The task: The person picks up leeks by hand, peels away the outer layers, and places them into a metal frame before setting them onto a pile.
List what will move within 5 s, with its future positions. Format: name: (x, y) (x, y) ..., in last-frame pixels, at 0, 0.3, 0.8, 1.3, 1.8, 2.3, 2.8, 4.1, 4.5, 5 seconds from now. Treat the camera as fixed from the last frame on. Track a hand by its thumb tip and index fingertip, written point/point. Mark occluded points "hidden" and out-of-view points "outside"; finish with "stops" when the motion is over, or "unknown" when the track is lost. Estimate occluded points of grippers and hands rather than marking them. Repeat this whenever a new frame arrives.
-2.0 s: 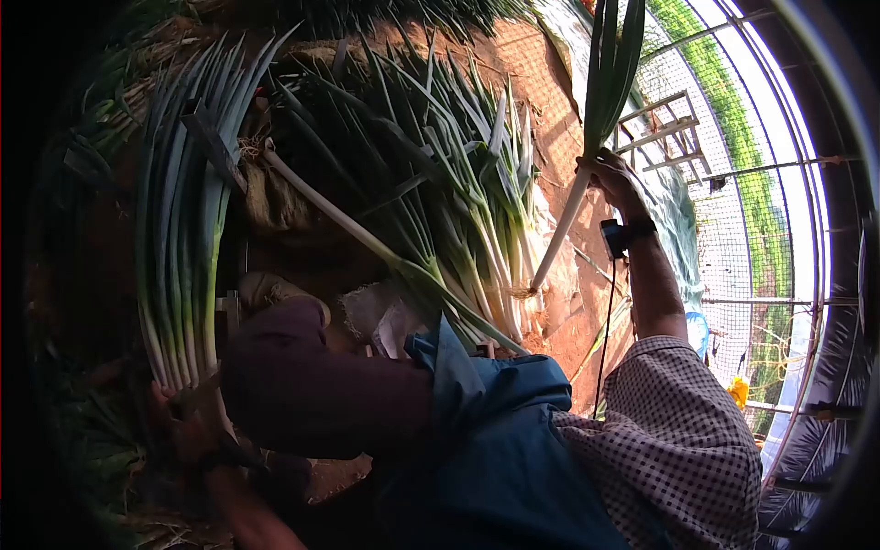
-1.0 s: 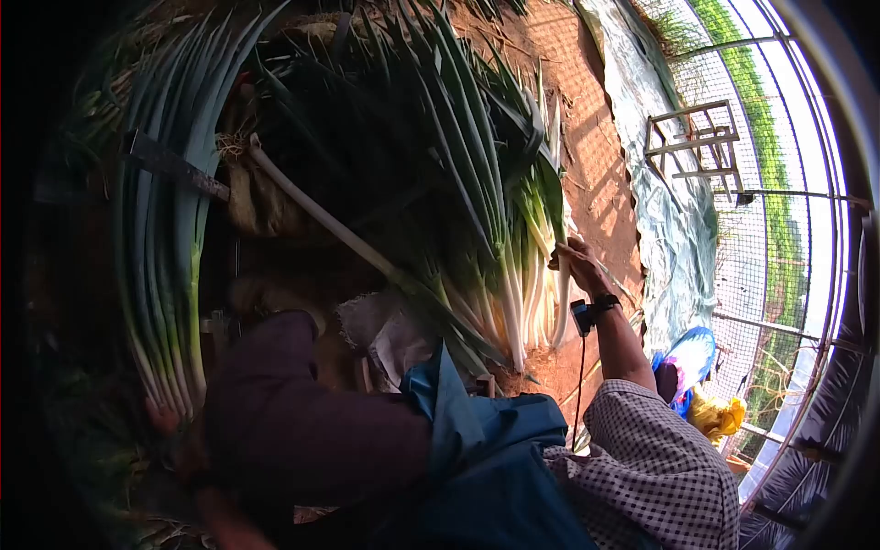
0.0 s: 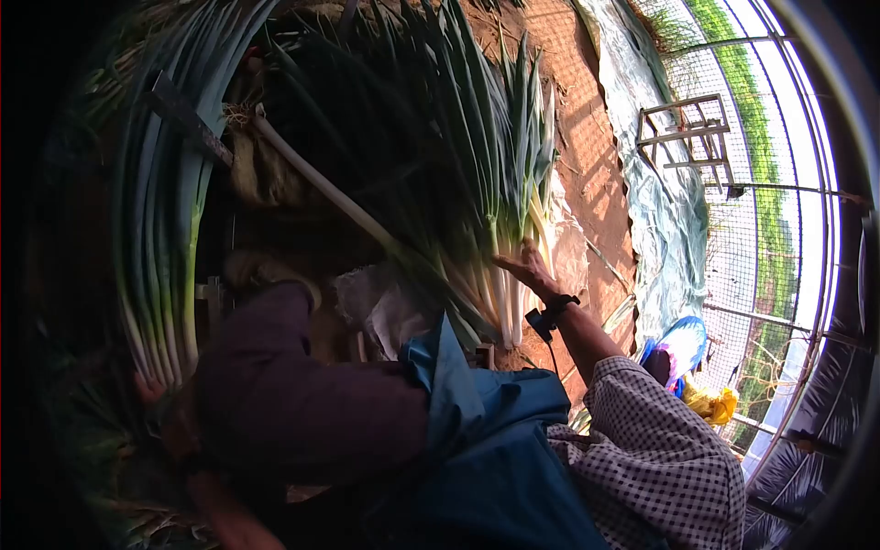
leek with curved white stem: (494, 231) (502, 235) (530, 256) (466, 119) (382, 124) (540, 240) (490, 272) (535, 256) stops
leek with splayed leaves: hidden hidden hidden hidden hidden hidden hidden (502, 227) (502, 227) (554, 189)
right hand: (494, 260)/(522, 237) (494, 258)/(515, 234) (531, 271)/(539, 261) (488, 114)/(463, 127) (429, 108)/(412, 113) (537, 239)/(544, 234) (468, 293)/(470, 291) (506, 303)/(506, 299) (505, 244)/(527, 218) (544, 202)/(556, 201)

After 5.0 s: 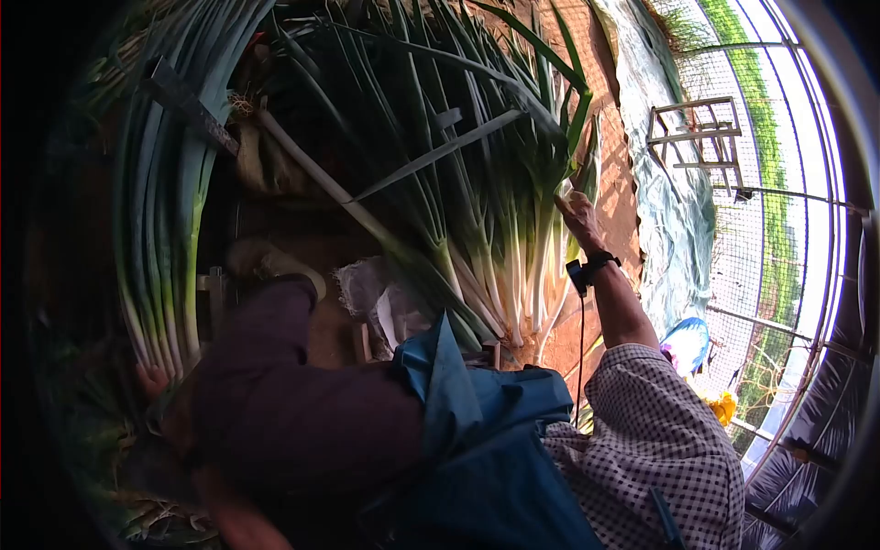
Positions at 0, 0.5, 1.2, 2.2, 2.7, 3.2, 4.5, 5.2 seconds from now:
leek with splayed leaves: (567, 186) (541, 214) (541, 214) hidden hidden hidden hidden hidden
leek with fanned leaves: hidden hidden (492, 255) (525, 166) (537, 91) outside (113, 303) (105, 323)
left hand: (155, 378)/(140, 368) (155, 376)/(142, 365) (151, 381)/(138, 373) (154, 376)/(136, 367) (167, 378)/(138, 370) (157, 364)/(137, 366) (151, 379)/(134, 383) (128, 358)/(131, 359)
right hand: (556, 198)/(568, 198) (497, 254)/(502, 257) (484, 264)/(484, 264) (532, 155)/(525, 150) (562, 76)/(542, 69) unknown

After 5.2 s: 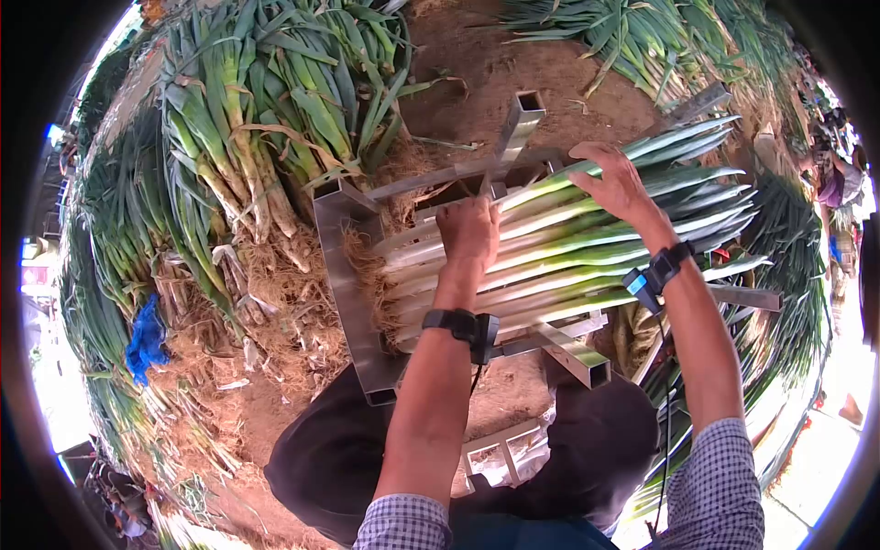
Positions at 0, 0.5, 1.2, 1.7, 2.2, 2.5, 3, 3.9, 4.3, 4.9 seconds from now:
leek with fanned leaves: (550, 184) (554, 173) (552, 195) (563, 191) (560, 180) (565, 184) (574, 187) (559, 183) (570, 197) (566, 197)
left hand: (497, 208)/(487, 205) (475, 191)/(462, 203) (506, 206)/(493, 208) (415, 240)/(414, 245) (385, 256)/(382, 259) (402, 237)/(403, 231) (574, 205)/(568, 177) (554, 202)/(554, 169) (580, 213)/(564, 186) (566, 199)/(555, 187)
right hand: (576, 177)/(579, 156) (571, 176)/(573, 158) (581, 190)/(590, 171) (581, 191)/(591, 177) (588, 187)/(585, 171) (586, 192)/(581, 172) (594, 192)/(595, 163) (606, 238)/(613, 228) (608, 233)/(613, 221) (601, 194)/(604, 184)

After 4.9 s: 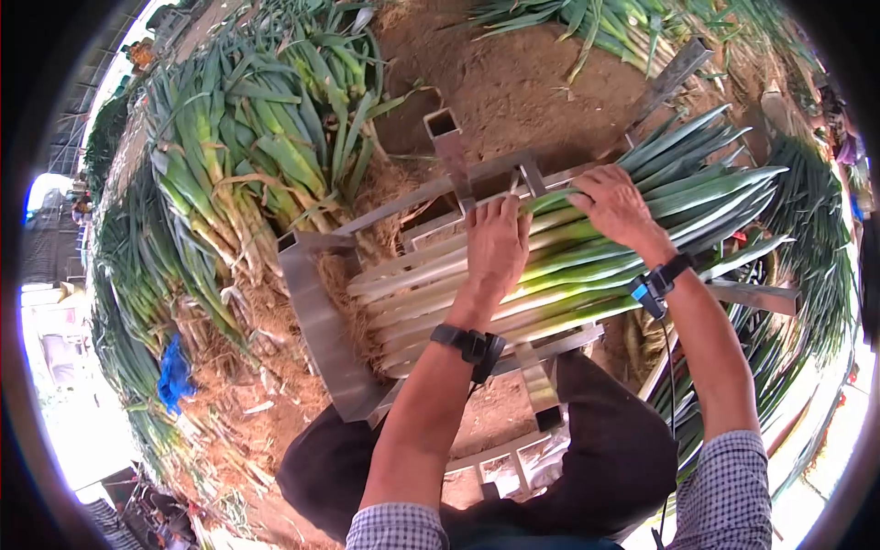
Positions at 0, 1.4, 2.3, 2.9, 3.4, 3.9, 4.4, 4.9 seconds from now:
long leek with bushy roots: hidden hidden (661, 435) (634, 409) (661, 433) (653, 391) stops
left hand: (533, 209)/(522, 197) (398, 227)/(388, 241) (434, 232)/(421, 241) (425, 228)/(408, 218) (424, 228)/(408, 221) (416, 222)/(401, 217) unknown
right hand: (577, 196)/(581, 183) (561, 204)/(573, 185) (740, 377)/(733, 370) (637, 418)/(653, 410) (666, 424)/(671, 423) (617, 485)/(617, 489) (626, 476)/(623, 477) (660, 489)/(654, 489)

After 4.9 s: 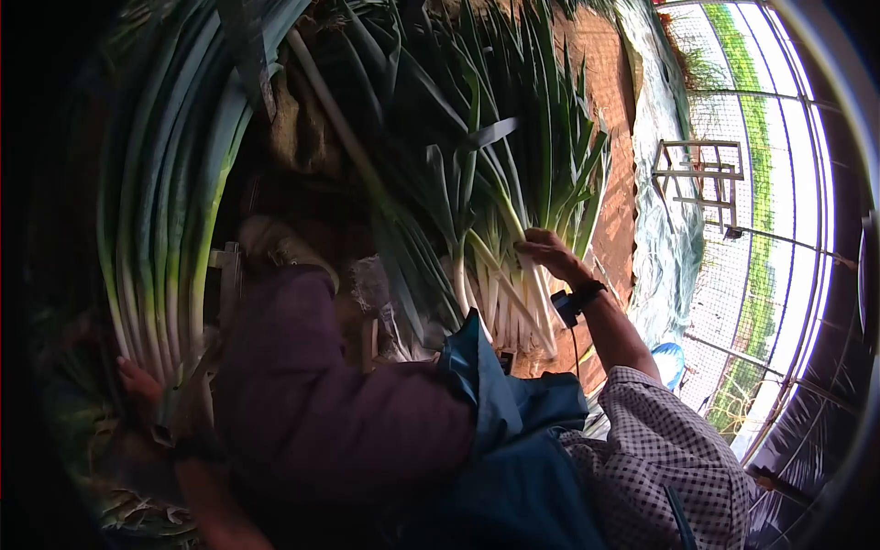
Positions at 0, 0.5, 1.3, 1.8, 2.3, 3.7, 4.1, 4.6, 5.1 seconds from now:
slender leek with bent leaf: (520, 238) (533, 247) (567, 236) (546, 236) (555, 244) hidden hidden hidden hidden
leek with one drooping leaf: hidden hidden hidden hidden hidden hidden hidden (518, 266) (658, 310)
right hand: (515, 246)/(514, 250) (496, 287)/(498, 286) (542, 242)/(554, 241) (544, 223)/(538, 230) (553, 240)/(552, 241) (478, 282)/(472, 266) (474, 266)/(456, 264) (516, 253)/(509, 263) (652, 308)/(649, 313)

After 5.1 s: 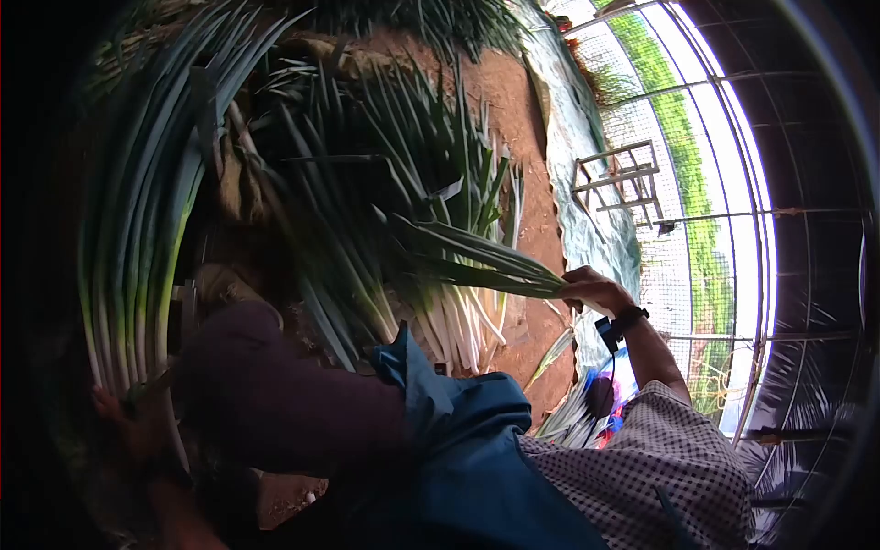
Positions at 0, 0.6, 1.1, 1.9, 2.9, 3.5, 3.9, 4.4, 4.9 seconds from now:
leek with one drooping leaf: (571, 290) (558, 131) (421, 165) hidden hidden hidden hidden hidden hidden
small bunch of leeks: (374, 305) (374, 305) (374, 305) (374, 305) (420, 263) (428, 213) (417, 219) stops
thick broad-leaved leek: hidden hidden hidden hidden hidden (367, 198) (368, 212) (406, 166) (379, 186)
right hand: (563, 289)/(564, 296) (582, 114)/(560, 115) (437, 148)/(422, 157) (421, 299)/(419, 299) (417, 270)/(413, 260) (442, 206)/(444, 204) (358, 221)/(376, 213) (405, 168)/(397, 167) (384, 194)/(384, 197)

